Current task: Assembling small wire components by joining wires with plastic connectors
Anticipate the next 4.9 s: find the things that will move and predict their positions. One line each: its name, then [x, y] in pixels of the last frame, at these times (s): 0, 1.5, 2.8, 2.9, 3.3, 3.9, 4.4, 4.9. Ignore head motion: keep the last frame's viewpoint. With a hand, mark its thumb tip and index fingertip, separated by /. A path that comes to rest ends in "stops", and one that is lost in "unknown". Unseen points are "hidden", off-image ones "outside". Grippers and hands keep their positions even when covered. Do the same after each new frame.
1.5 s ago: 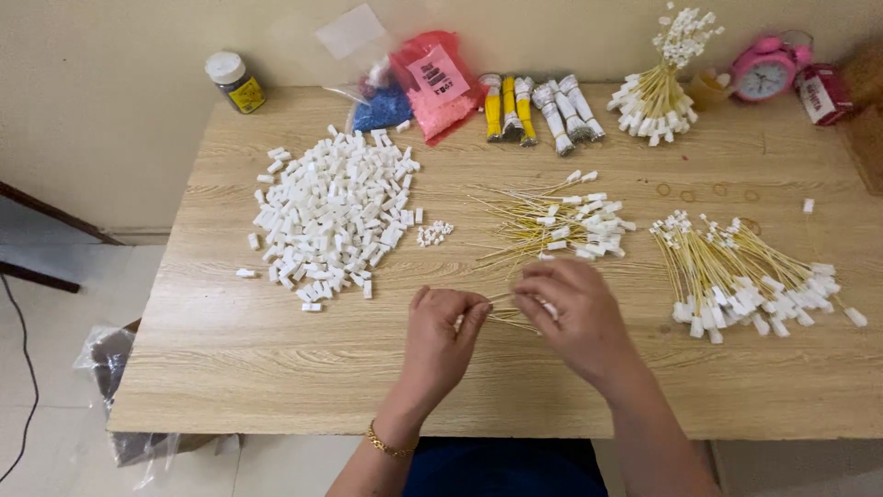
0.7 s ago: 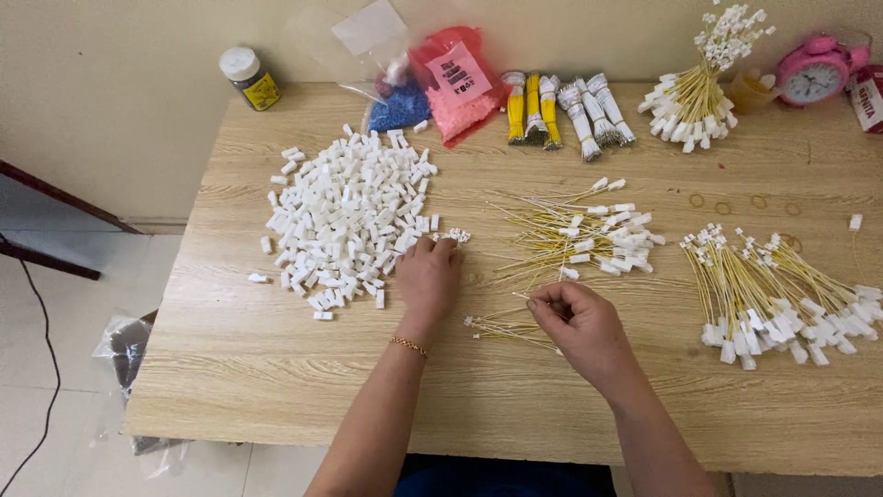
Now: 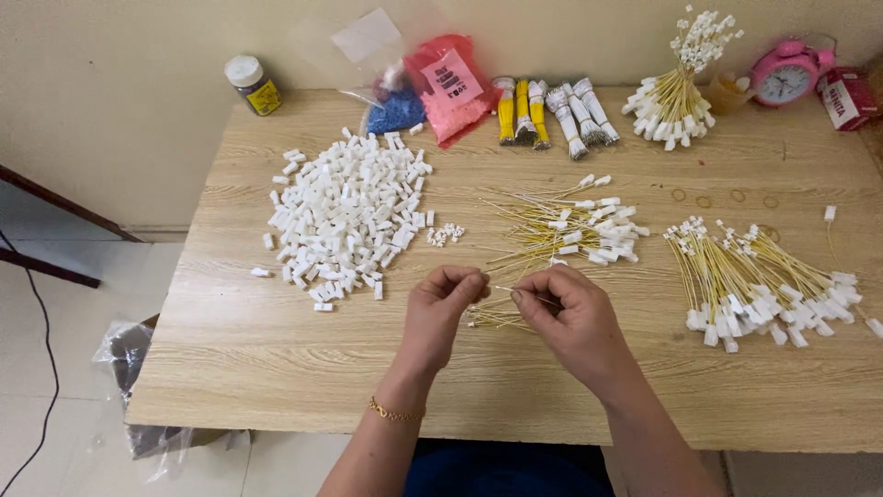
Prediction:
yellow and white wire with white plug: [528, 293] [534, 310] [506, 301] [505, 300] [507, 296] [529, 306] stops
tiny white plastic connector: [484, 286] [498, 299] [487, 292] [488, 292] [487, 290] [495, 295] [496, 297] hidden
left hand: [481, 278]/[479, 272] [488, 297]/[497, 292] [477, 289]/[484, 287] [476, 287]/[483, 286] [475, 286]/[483, 285] [486, 290]/[492, 287] [488, 291]/[494, 289] [492, 293]/[497, 290]
right hand: [517, 297]/[515, 294] [520, 306]/[521, 314] [501, 317]/[494, 317] [499, 319]/[490, 317] [495, 317]/[489, 313] [508, 306]/[512, 308] [509, 302]/[513, 311] [501, 299]/[508, 304]

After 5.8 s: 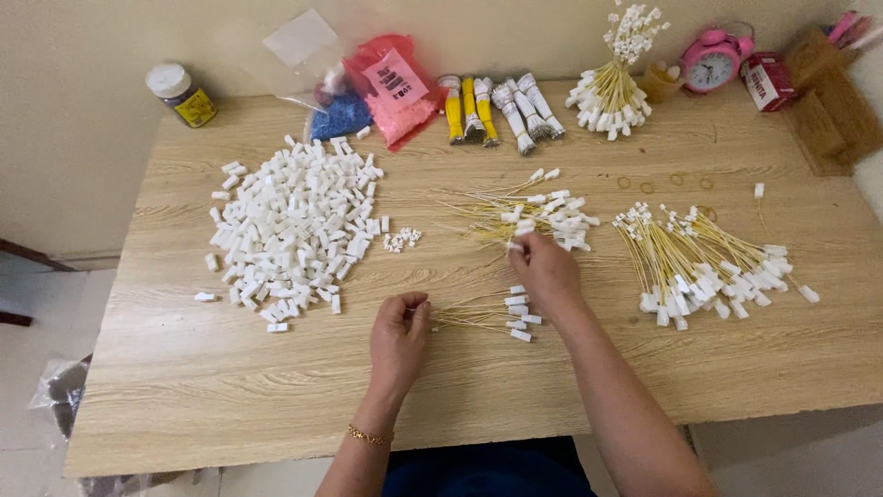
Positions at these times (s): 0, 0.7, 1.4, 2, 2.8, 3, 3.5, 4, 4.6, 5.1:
yellow and white wire with white plug: [508, 251] [468, 298] [477, 299] [464, 298] [476, 273] [476, 271] [475, 273] [485, 304] stops
left hand: [424, 305]/[424, 299] [471, 301]/[468, 284] [439, 302]/[446, 307] [449, 302]/[451, 310] [422, 256]/[407, 250] [421, 247]/[408, 246] [426, 253]/[425, 253] [430, 287]/[440, 279] [432, 294]/[438, 282] [435, 296]/[437, 282]
right hand: [515, 253]/[516, 246] [480, 300]/[464, 288] [492, 300]/[484, 281] [467, 298]/[465, 296] [476, 279]/[475, 279] [475, 278]/[474, 278] [470, 271]/[468, 270] [464, 304]/[465, 303] [463, 306]/[465, 312] [466, 303]/[468, 313]

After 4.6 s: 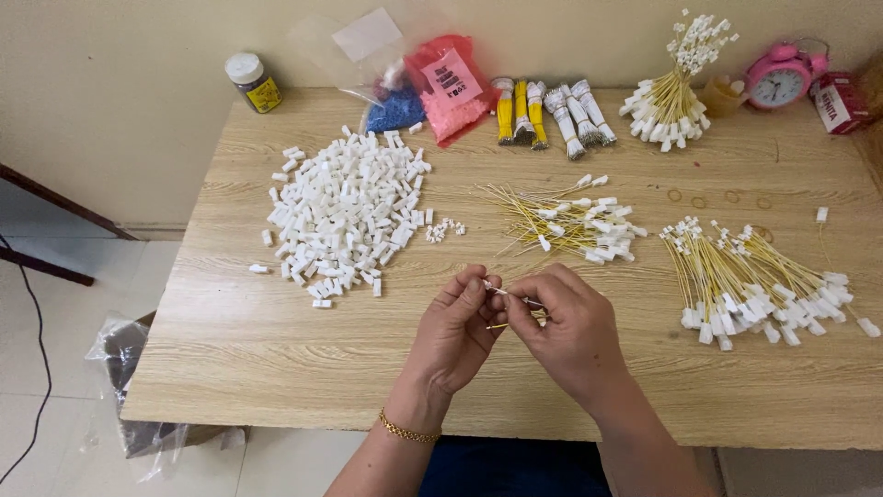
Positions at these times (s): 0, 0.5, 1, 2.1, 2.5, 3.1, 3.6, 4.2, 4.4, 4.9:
yellow and white wire with white plug: [527, 298] [526, 297] [525, 298] [512, 295] [515, 292] [517, 294] [520, 294] [516, 294] [516, 294] [509, 287]
right hand: [509, 293]/[511, 298] [511, 290]/[514, 300] [514, 292]/[515, 301] [495, 300]/[493, 299] [505, 290]/[511, 293] stops

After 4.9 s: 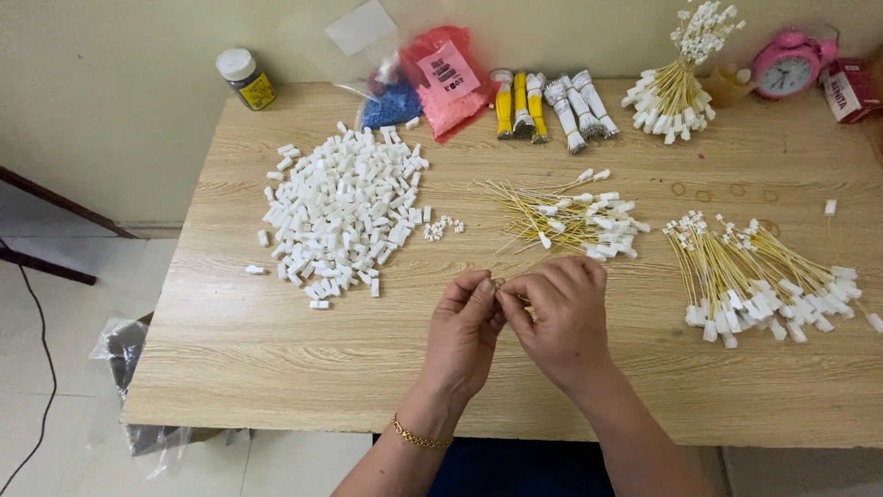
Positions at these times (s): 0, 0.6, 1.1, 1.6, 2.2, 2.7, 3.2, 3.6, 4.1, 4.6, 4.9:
yellow and white wire with white plug: [527, 217] [527, 217] [529, 217] [511, 255] [524, 280] [503, 294] [520, 265] [516, 262] [514, 283] [528, 294] [529, 294]
left hand: [485, 286]/[486, 278] [478, 286]/[478, 279] [471, 294]/[475, 290] [511, 287]/[505, 260] [460, 287]/[466, 290] [494, 296]/[494, 300] [464, 242]/[450, 230] [461, 232]/[454, 230] [475, 271]/[472, 256] [481, 283]/[487, 267] [481, 282]/[488, 271]
right hand: [499, 291]/[507, 294] [494, 294]/[500, 292] [537, 245]/[546, 234] [528, 268]/[529, 255] [587, 280]/[590, 262] [510, 295]/[505, 292] [523, 271]/[522, 274] [518, 269]/[517, 270] [505, 285]/[506, 285] [511, 291]/[511, 294] [515, 290]/[516, 297]

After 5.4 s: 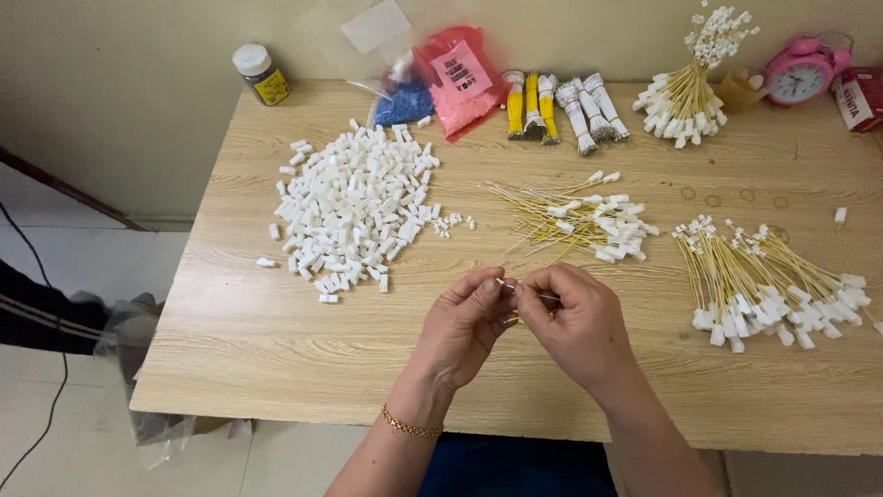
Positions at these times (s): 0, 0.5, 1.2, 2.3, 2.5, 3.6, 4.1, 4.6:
yellow and white wire with white plug: [538, 294] [532, 298] [511, 286] [526, 293] [524, 292] hidden hidden hidden
yellow and white wire with white plug: hidden hidden hidden hidden hidden [537, 207] [509, 254] [528, 277]
left hand: [492, 283]/[500, 270] [496, 285]/[505, 282] [476, 272]/[480, 264] [490, 279]/[490, 270] [492, 281]/[492, 271] [473, 284]/[475, 278] [511, 271]/[500, 240] [474, 289]/[480, 299]
right hand: [520, 291]/[523, 297] [516, 292]/[518, 300] [507, 300]/[495, 293] [511, 287]/[521, 294] [510, 286]/[518, 294] [550, 221]/[560, 217] [537, 259]/[537, 252] [591, 279]/[591, 275]

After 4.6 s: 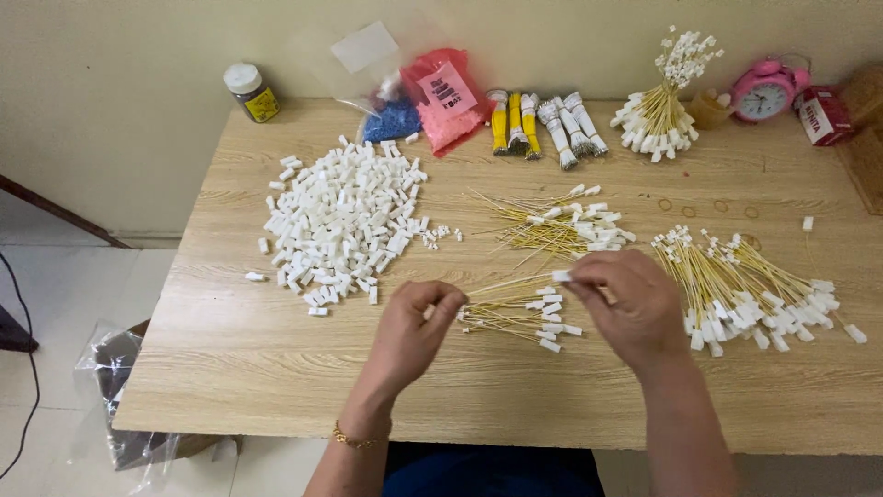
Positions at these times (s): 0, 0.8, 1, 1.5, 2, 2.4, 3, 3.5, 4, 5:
yellow and white wire with white plug: [513, 282] [495, 297] [496, 287] [513, 262] [510, 264] [504, 287] [520, 289] [516, 309] stops
tiny white plastic connector: hidden hidden hidden hidden hidden [485, 283] [481, 292] [478, 302] [482, 305] [488, 308]
left hand: [462, 295]/[468, 304] [485, 295]/[483, 306] [485, 282]/[483, 293] [470, 245]/[451, 242] [463, 254]/[457, 253] [484, 292]/[483, 286] [488, 304]/[486, 303] [468, 293]/[482, 292] [473, 297]/[487, 295] [478, 301]/[491, 299]
right hand: [574, 283]/[573, 279] [491, 302]/[488, 308] [496, 292]/[492, 297] [511, 262]/[511, 271] [505, 265]/[507, 264] [494, 288]/[495, 288] [513, 287]/[511, 290] [501, 312]/[502, 317] [498, 315]/[501, 322] [505, 314]/[509, 324]

